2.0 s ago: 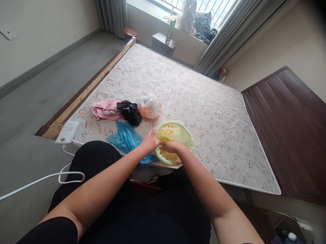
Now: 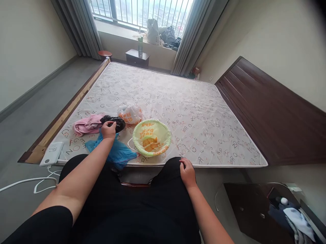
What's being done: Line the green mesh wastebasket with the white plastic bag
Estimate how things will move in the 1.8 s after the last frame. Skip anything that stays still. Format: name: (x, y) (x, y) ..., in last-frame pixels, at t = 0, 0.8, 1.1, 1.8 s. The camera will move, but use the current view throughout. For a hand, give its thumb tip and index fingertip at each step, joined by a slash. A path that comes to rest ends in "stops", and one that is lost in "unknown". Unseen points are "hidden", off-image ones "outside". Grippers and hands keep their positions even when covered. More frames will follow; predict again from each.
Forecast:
black plastic bag: (114, 123) (142, 163) (133, 163) (131, 166)
left hand: (115, 123)/(114, 123) (148, 172)/(143, 156) unknown
right hand: (183, 163)/(180, 162) (145, 154)/(146, 144) (116, 194)/(120, 175) (128, 175)/(124, 167)

